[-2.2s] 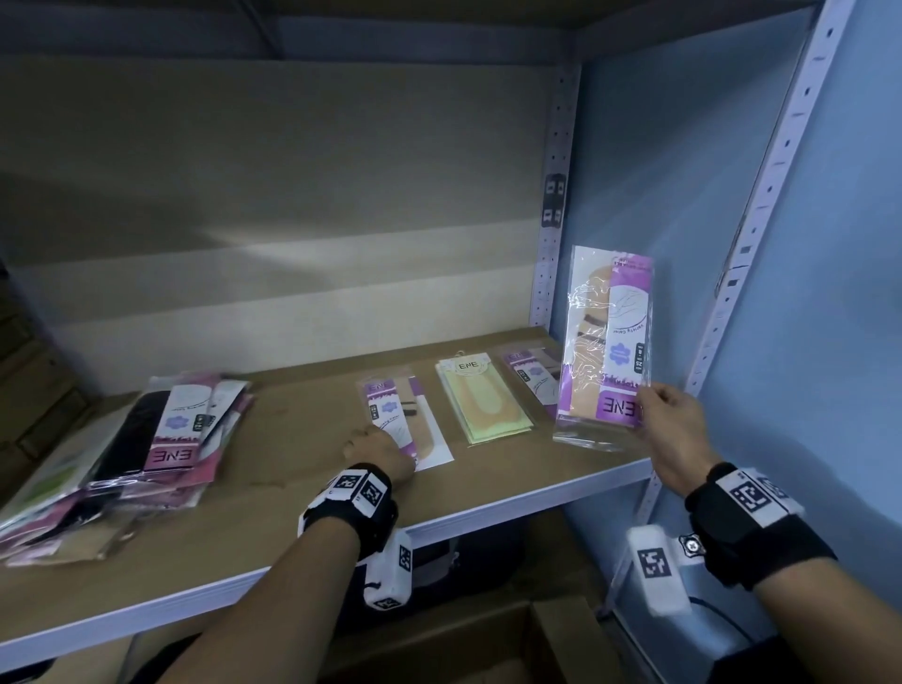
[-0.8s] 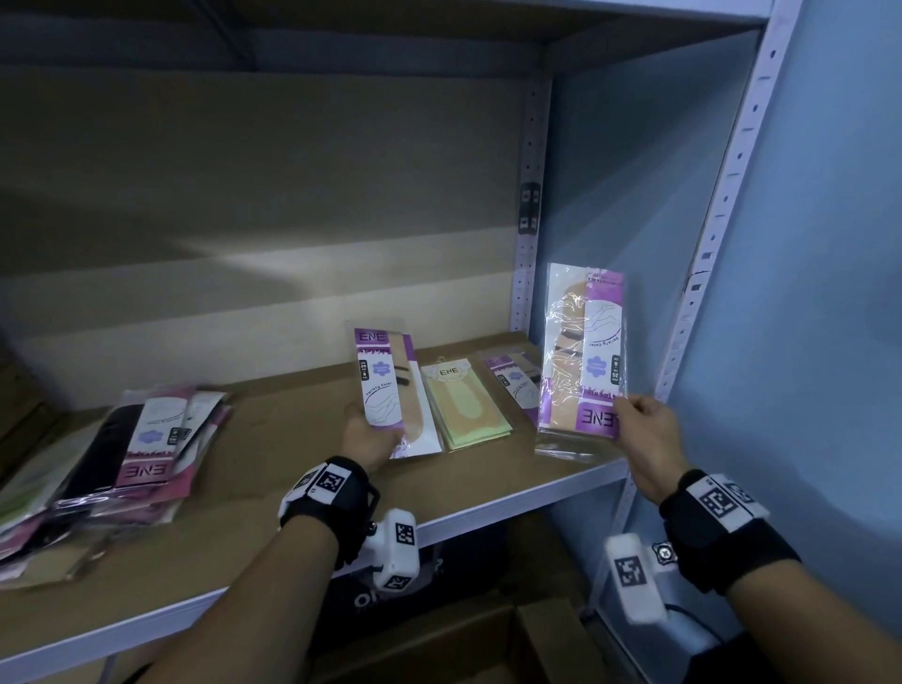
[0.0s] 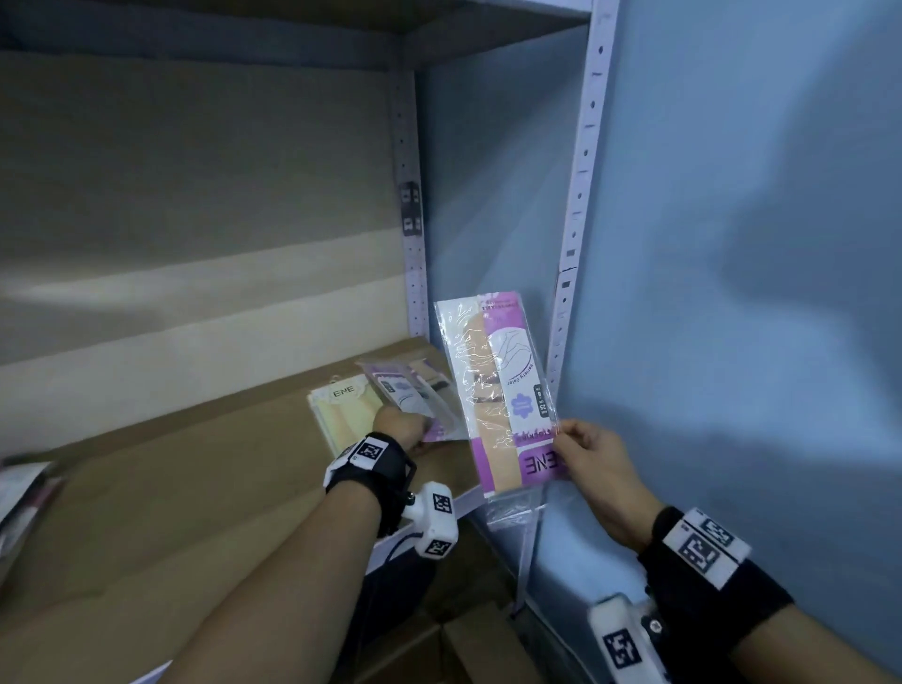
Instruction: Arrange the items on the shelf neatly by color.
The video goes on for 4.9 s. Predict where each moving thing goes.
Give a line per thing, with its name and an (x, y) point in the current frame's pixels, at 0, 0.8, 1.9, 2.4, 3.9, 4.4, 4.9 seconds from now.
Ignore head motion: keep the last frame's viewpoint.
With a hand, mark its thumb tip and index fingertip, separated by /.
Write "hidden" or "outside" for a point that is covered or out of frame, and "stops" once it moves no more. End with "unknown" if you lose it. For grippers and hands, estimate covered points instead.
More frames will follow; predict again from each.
purple packet of beige socks: (499, 398) (515, 401) (475, 379) (425, 425) (435, 373) (429, 384) (428, 384)
purple packet of beige socks: (411, 396) (430, 387) (406, 375) (406, 375) hidden hidden hidden
left hand: (430, 427)/(425, 425) (461, 426)/(453, 414) (442, 398)/(435, 393) (392, 397)/(407, 389) (439, 413)/(424, 386) (453, 414)/(437, 408) (463, 414)/(440, 406)
right hand: (552, 437)/(538, 442) (566, 446)/(550, 446) (521, 426)/(507, 422) (511, 394)/(513, 352) (472, 399)/(469, 386) (458, 411)/(464, 402) (461, 410)/(470, 400)

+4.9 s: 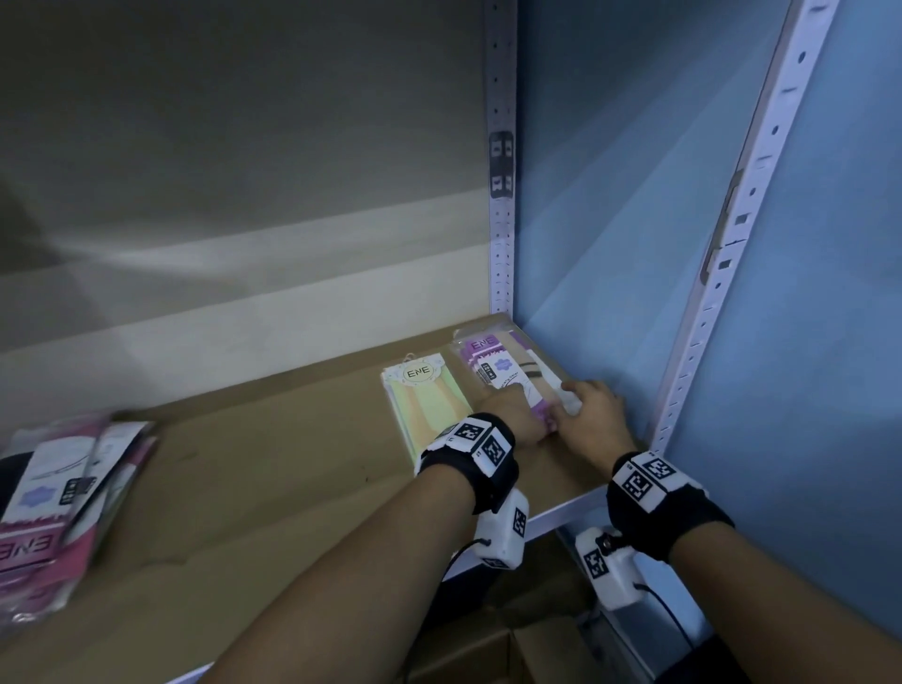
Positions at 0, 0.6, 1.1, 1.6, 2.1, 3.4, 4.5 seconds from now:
purple packet of beige socks: (512, 372) (496, 398) stops
green packet of white socks: hidden outside outside outside outside (86, 397) (64, 418)
pink packet of black socks: hidden (11, 511) (11, 511) (11, 511) (7, 512) (275, 366) (290, 505)
left hand: (553, 414)/(525, 400) (310, 464)/(300, 455) outside outside outside (83, 511)/(66, 501) (46, 527)/(19, 530)
right hand: (550, 408)/(560, 395) (406, 440)/(413, 430) (90, 545)/(121, 546) (7, 574)/(11, 586) (34, 548)/(52, 538) (321, 430)/(340, 404) (320, 540)/(305, 499)

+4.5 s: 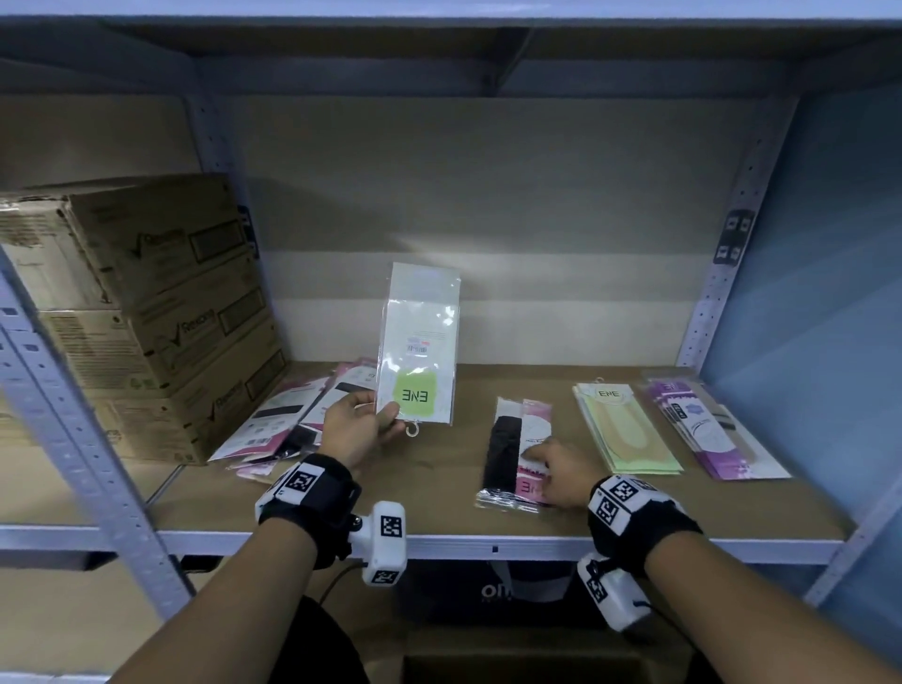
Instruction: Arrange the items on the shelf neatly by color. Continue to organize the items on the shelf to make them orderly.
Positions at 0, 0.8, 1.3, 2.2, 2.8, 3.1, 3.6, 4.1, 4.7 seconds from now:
green packet of white socks: (419, 343) (421, 338) (428, 336) (440, 342) (444, 345) (447, 346) (471, 363) (464, 423) (456, 364)
pink packet of black socks: (516, 453) (505, 467) (512, 469) (523, 440) (531, 428) (538, 422) (541, 415) stops
left hand: (394, 405)/(384, 400) (391, 405)/(382, 396) (398, 403)/(391, 395) (413, 407)/(403, 402) (418, 409)/(408, 403) (420, 411)/(410, 406) (418, 409)/(408, 395) (420, 396)/(428, 382) (486, 389)/(478, 390)
right hand: (536, 485)/(523, 454) (506, 466)/(522, 451) (534, 488)/(519, 462) (526, 460)/(529, 440) (531, 463)/(534, 449) (539, 453)/(542, 444) (549, 408)/(547, 407) (506, 420)/(509, 403) (493, 414)/(494, 414)

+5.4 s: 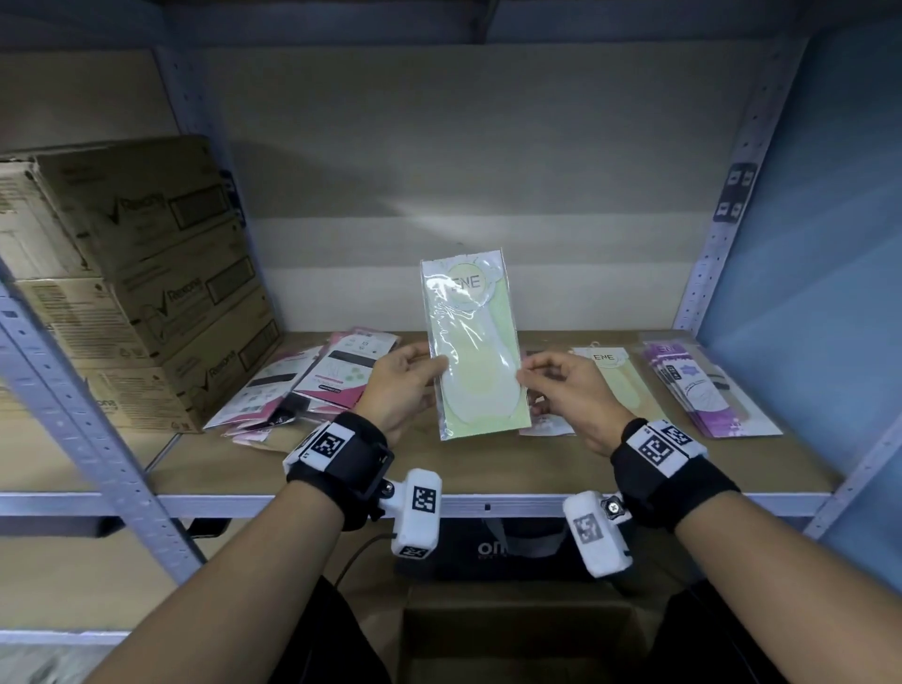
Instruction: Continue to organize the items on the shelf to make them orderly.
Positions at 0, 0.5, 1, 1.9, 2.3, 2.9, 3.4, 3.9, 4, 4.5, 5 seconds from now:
green packet of white socks: (474, 344) (533, 347) (610, 367) (615, 385) (618, 374) stops
pink packet of beige socks: (264, 388) (264, 388) (264, 388) (264, 388) (264, 388) (285, 373) (278, 382) (262, 389) (253, 389) (256, 341) (358, 342)
pink packet of black socks: (347, 367) (347, 367) (347, 367) (347, 367) (347, 367) (347, 367) (374, 373) (391, 372) (383, 365) (428, 337) (500, 329)
left hand: (446, 360)/(447, 354) (510, 360)/(500, 341) (609, 388)/(602, 373) (623, 404)/(605, 388) (478, 376)/(476, 361) (291, 404)/(263, 381) (267, 430)/(254, 401) (250, 432)/(230, 412) (237, 420)/(220, 407) (239, 368)/(235, 380) (346, 368)/(342, 385)
right hand: (518, 376)/(519, 373) (576, 376)/(574, 373) (647, 388)/(656, 365) (640, 402)/(648, 384) (558, 385)/(558, 385) (359, 389)/(367, 382) (310, 414)/(356, 386) (345, 418)/(377, 394) (364, 401)/(379, 392) (450, 357)/(445, 352) (524, 362)/(519, 355)

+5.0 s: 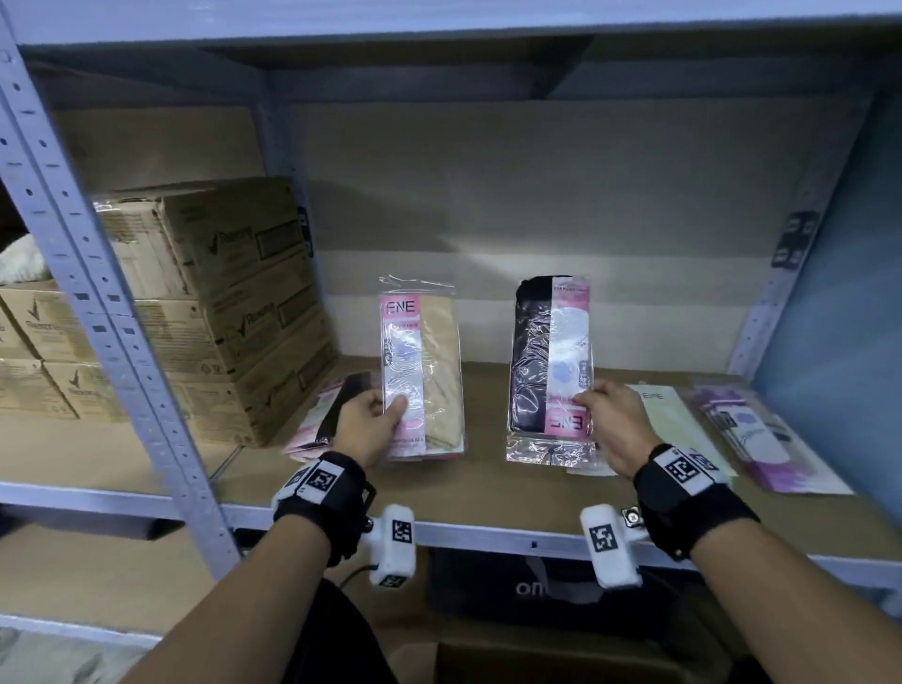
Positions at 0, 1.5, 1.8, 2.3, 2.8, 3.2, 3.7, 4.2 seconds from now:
pink packet of beige socks: (421, 371) (513, 427) (516, 424) (516, 424) (503, 417) stops
pink packet of black socks: (551, 365) (628, 379) (624, 378) (616, 382) (612, 382) (590, 400) (602, 405) (614, 366)
left hand: (405, 395)/(400, 411) (500, 431)/(474, 411) (528, 437)/(510, 431) (525, 442)/(515, 449) (584, 389)/(579, 387) (566, 388)/(572, 373) (579, 360)/(590, 320) (599, 429)/(574, 392)
right hand: (578, 400)/(573, 392) (666, 420)/(656, 412) (657, 418)/(653, 405) (652, 422)/(652, 405) (646, 423)/(643, 407) (649, 403)/(668, 375) (633, 416)/(632, 408) (642, 407)/(633, 413)

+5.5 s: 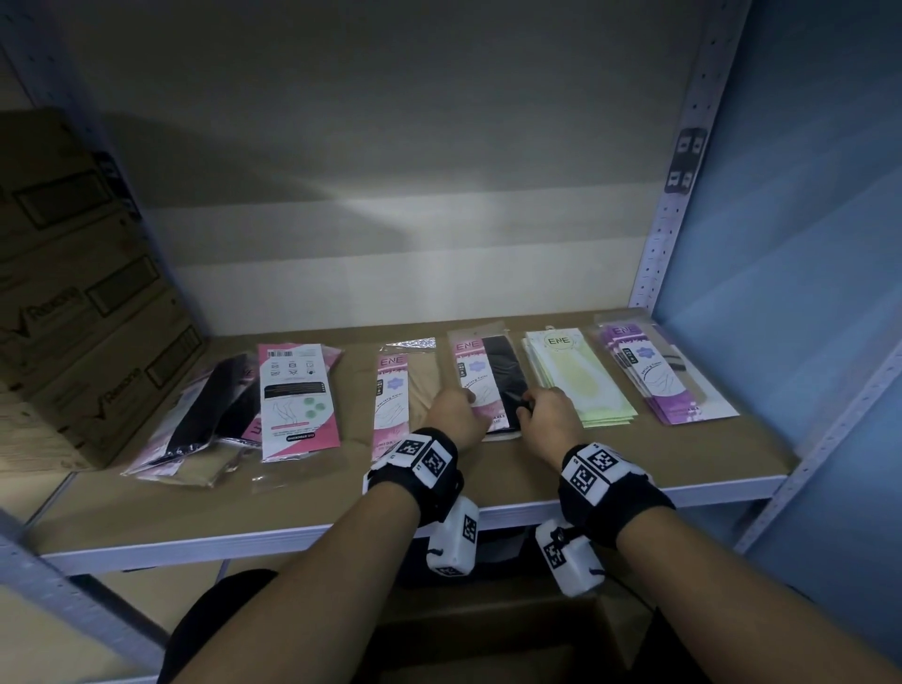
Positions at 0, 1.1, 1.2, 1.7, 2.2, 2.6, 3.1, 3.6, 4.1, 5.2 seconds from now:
pink packet of black socks: (194, 413) (189, 402) (183, 409) (189, 409) (157, 394) (182, 340) (320, 317) (461, 318) (496, 342) (497, 378)
pink packet of beige socks: (297, 401) (297, 401) (292, 396) (298, 384) (317, 352) (348, 298) (462, 291) (595, 310) (617, 318) (605, 329)
left hand: (484, 412)/(468, 395) (187, 425)/(174, 420) (164, 436)/(144, 437) (160, 435)/(137, 463) (143, 428)/(119, 430) (176, 414)/(155, 418) (309, 393)/(290, 391) (450, 394)/(427, 383) (482, 401)/(458, 391) (509, 411)/(496, 392)
right hand: (521, 407)/(524, 403) (312, 416)/(326, 428) (281, 417)/(303, 425) (222, 454)/(289, 398) (311, 376)/(314, 374) (355, 350)/(346, 353) (481, 350)/(466, 350) (619, 372)/(606, 360) (645, 378)/(631, 366) (640, 385)/(627, 382)

